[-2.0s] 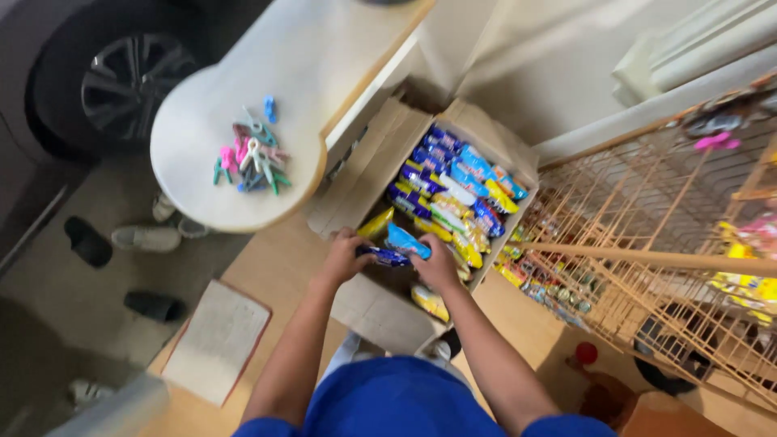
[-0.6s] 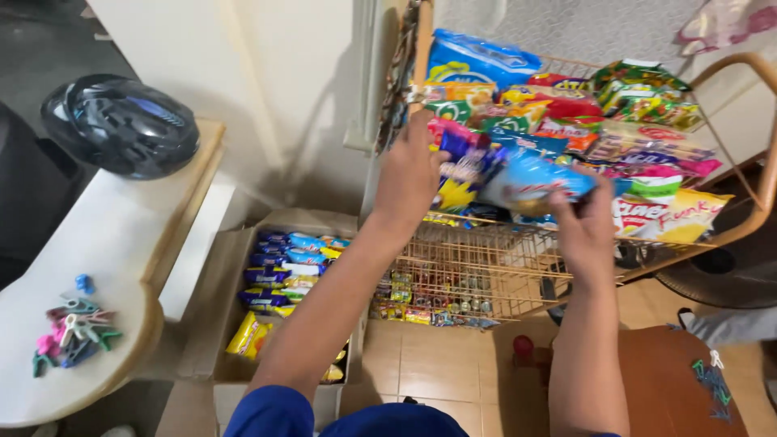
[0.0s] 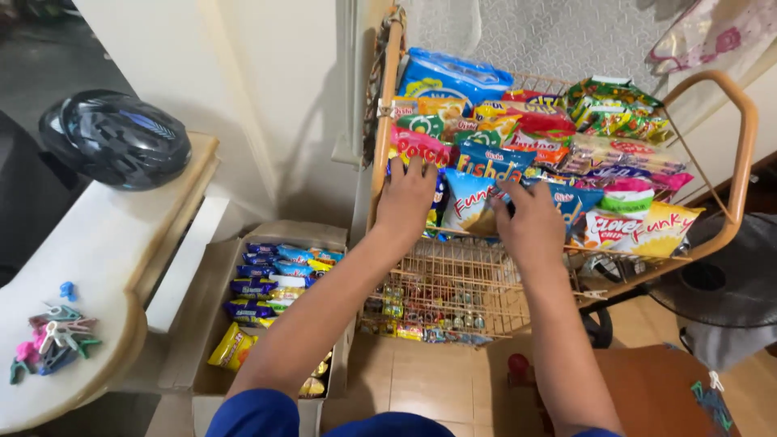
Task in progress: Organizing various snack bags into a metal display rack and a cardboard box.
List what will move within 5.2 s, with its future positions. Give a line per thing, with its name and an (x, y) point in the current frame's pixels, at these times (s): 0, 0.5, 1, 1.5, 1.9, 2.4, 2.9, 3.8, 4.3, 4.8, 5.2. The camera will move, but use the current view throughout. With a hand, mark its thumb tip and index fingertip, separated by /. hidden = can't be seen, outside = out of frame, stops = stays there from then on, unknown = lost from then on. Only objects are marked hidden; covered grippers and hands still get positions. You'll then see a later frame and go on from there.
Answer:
dark blue corn snack bag: (435, 200) (435, 196) (424, 183) stops
light blue Funky snack bag: (474, 202) (470, 201) (475, 218) (475, 218) (475, 218) (475, 218) (475, 218) (475, 218) (469, 209) (466, 226) (466, 226)
yellow Cheez-It snack bag: (232, 347) (232, 347) (232, 347) (230, 360) (240, 366) (254, 330) (459, 202) (403, 210) (423, 220) stops
left hand: (419, 190)/(428, 159) (412, 209)/(425, 164) (327, 360)/(323, 346) (240, 385)/(225, 373) (232, 392)/(233, 387) (226, 335)/(225, 323) (361, 210)/(361, 190) (403, 172)/(421, 155) (424, 218)/(433, 164) (413, 225)/(429, 178) (326, 294)/(318, 273)
right hand: (489, 201)/(499, 180) (457, 215)/(473, 185) (355, 341)/(357, 333) (261, 377)/(267, 360) (262, 368)/(269, 351) (255, 349)/(266, 326) (453, 218)/(477, 202) (395, 223)/(430, 215) (436, 234)/(458, 222) (446, 247)/(464, 226) (374, 312)/(380, 299)

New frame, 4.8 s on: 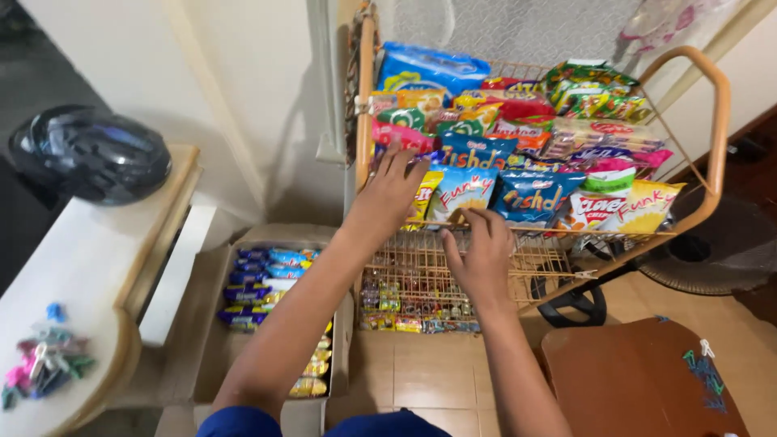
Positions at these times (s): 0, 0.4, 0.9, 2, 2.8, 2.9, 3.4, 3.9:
bunch of gold Funky snack bags: (311, 374) (311, 374) (311, 374) (300, 373) (301, 378) (301, 375) (293, 373) (283, 348)
left hand: (411, 213)/(424, 163) (324, 289)/(315, 268) (268, 344)/(289, 321) (297, 399)/(290, 373) (298, 397)/(292, 373) (297, 397)/(292, 372) (298, 395)/(288, 372) (274, 370)/(272, 353)
right hand: (445, 234)/(463, 211) (374, 305)/(380, 291) (286, 320)/(281, 303) (312, 397)/(304, 347) (311, 394)/(304, 349) (310, 395)/(306, 349) (303, 400)/(299, 348) (288, 384)/(297, 340)

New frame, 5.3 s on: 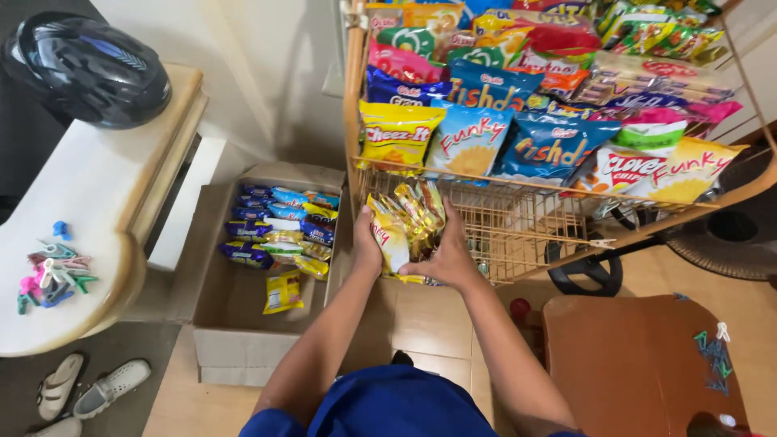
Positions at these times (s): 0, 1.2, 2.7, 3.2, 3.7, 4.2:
bunch of gold Funky snack bags: (406, 227) (410, 201) (407, 149) (407, 140) stops
left hand: (365, 208)/(385, 205) (418, 217)/(381, 178) (413, 196)/(398, 187) (417, 180)/(399, 167) (412, 162)/(392, 152) (416, 168)/(390, 154)
right hand: (401, 272)/(449, 198) (422, 219)/(431, 192) (441, 126)/(443, 108) (431, 124)/(437, 107) (426, 127)/(417, 126) (418, 137)/(418, 129)

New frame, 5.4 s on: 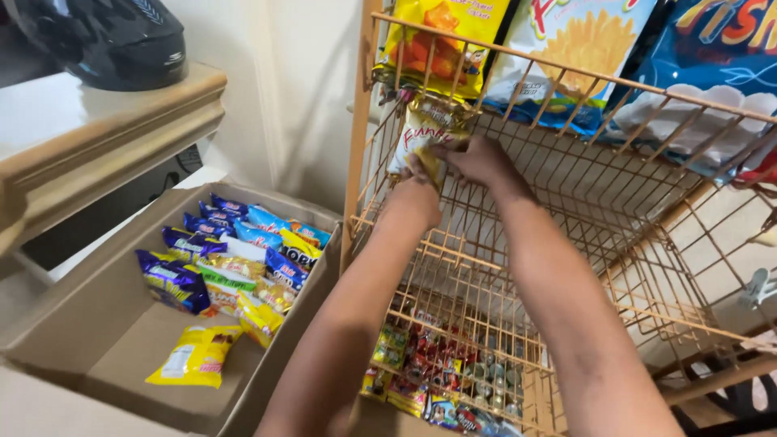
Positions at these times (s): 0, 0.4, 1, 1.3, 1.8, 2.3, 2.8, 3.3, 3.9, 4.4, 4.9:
bunch of gold Funky snack bags: (427, 140) (402, 148) stops
yellow Loaded snack bag: (195, 356) (195, 356) (195, 370) (220, 359) (208, 367) (205, 358) (256, 429) outside (396, 387) (394, 179) (390, 199)
yellow Cheez-It snack bag: (259, 318) (259, 318) (228, 355) (223, 352) (222, 350) (217, 338) (294, 404) outside (439, 352) (402, 144) (397, 168)
left hand: (427, 209)/(405, 154) (375, 241)/(369, 231) (199, 425)/(196, 377) (204, 367)/(205, 356) (205, 401)/(198, 349) (190, 370)/(173, 348) (210, 428)/(208, 407) (289, 405)/(329, 411) (317, 348)/(377, 333) (392, 210)/(365, 181) (380, 225)/(346, 190)
right hand: (433, 153)/(439, 156) (432, 183)/(447, 179) (221, 390)/(247, 334) (217, 375)/(241, 331) (230, 376)/(249, 332) (217, 370)/(246, 314) outside/(306, 402) outside outside/(509, 365) (402, 222)/(421, 172) (387, 236)/(420, 167)

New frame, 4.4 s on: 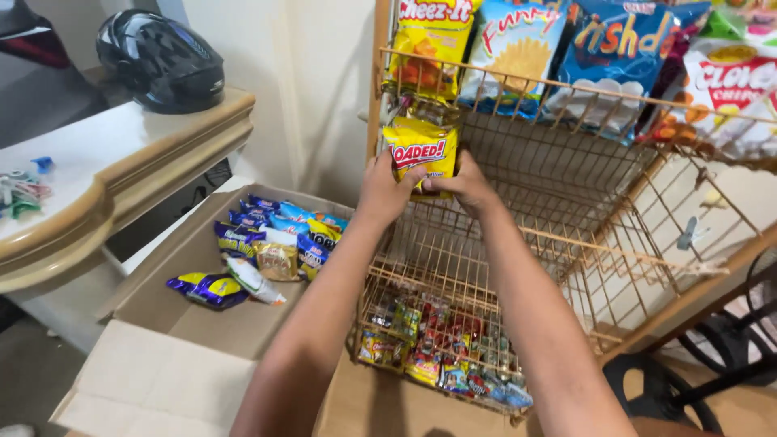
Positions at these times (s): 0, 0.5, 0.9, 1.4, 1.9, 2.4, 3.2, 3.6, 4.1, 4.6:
yellow Loaded snack bag: (419, 154) (414, 173) (412, 175) (417, 176) (419, 174) (412, 175) (409, 170) (413, 163) hidden hidden
yellow Cheez-It snack bag: (425, 126) (419, 147) (415, 150) (420, 149) (424, 147) (421, 150) (420, 145) (426, 136) hidden hidden
green and white Clover chips bag: (254, 279) (254, 279) (254, 279) (254, 279) (254, 279) (254, 279) (256, 279) (281, 256) (432, 157) (420, 160)
left hand: (422, 171)/(400, 152) (410, 190)/(383, 164) (406, 190)/(394, 164) (399, 204)/(393, 181) (376, 234)/(367, 204) (356, 246)/(348, 217) (251, 290)/(250, 257) (273, 245)/(273, 240) (417, 139)/(431, 124) (397, 178)/(405, 163)
right hand: (428, 182)/(439, 147) (416, 198)/(437, 146) (417, 180)/(432, 155) (413, 186)/(443, 151) (421, 178)/(429, 183) (417, 180)/(428, 183) (422, 170)/(451, 174) (423, 178)/(439, 166) (429, 194)/(432, 177) (418, 193)/(431, 192)

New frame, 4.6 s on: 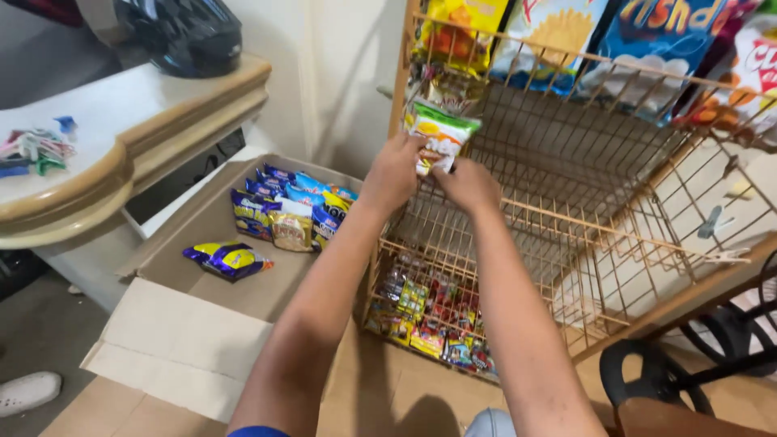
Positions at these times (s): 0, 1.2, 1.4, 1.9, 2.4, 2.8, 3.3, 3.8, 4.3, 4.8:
bunch of purple snack bags: (227, 259) (227, 259) (199, 257) (220, 267) (192, 269) (192, 269) (190, 276) (126, 255) (419, 197) (595, 144)
cardboard box: (249, 267) (249, 267) (249, 267) (249, 267) (252, 269) (272, 293) (276, 304) stops
left hand: (414, 155)/(424, 140) (342, 206)/(347, 172) (261, 246)/(251, 218) (227, 266)/(235, 259) (232, 268)/(231, 256) (249, 316)/(243, 291) (254, 311)/(256, 283) (202, 238)/(192, 221) (414, 179)/(412, 176) (555, 163)/(529, 127)
right hand: (434, 171)/(447, 172) (459, 170)/(480, 134) (392, 232)/(399, 210) (271, 292)/(280, 261) (331, 280)/(342, 249) (366, 296)/(349, 275) (255, 270)/(255, 228) (265, 239)/(268, 213) (438, 265)/(477, 187) (558, 194)/(608, 131)

